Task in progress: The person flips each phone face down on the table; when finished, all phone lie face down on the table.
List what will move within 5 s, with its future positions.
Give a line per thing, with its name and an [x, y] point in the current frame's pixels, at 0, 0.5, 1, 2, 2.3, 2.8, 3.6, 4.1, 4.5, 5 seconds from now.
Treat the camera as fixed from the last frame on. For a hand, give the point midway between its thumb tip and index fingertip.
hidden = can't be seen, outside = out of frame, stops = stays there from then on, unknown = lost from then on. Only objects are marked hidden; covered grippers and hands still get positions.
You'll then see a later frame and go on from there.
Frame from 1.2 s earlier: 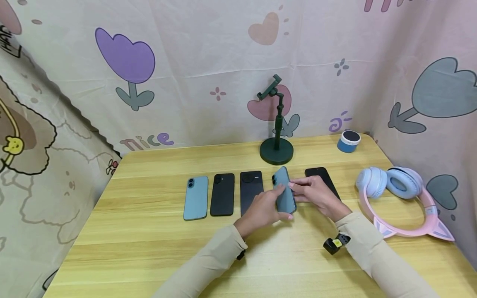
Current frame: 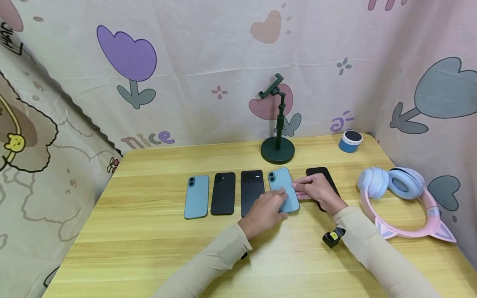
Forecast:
black phone: [323, 189] [323, 189] [323, 189] [325, 189] [323, 190] [322, 190] [320, 189] [315, 187] [311, 188] [308, 188]
left hand: [285, 207] [285, 203] [295, 199] [309, 200] [312, 202] [313, 202] [312, 195] [306, 187] [301, 189] [299, 188]
right hand: [290, 185] [293, 184] [311, 182] [326, 185] [325, 185] [324, 185] [320, 185] [316, 186] [312, 187] [306, 187]

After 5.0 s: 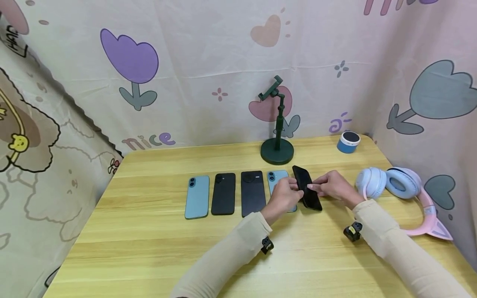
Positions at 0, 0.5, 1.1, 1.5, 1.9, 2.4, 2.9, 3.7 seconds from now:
left hand: [298, 188] [299, 186] [303, 186] [307, 188] [310, 194] [312, 196] [315, 199] [314, 206]
right hand: [306, 187] [303, 186] [302, 183] [303, 182] [303, 181] [307, 181] [311, 180] [317, 186]

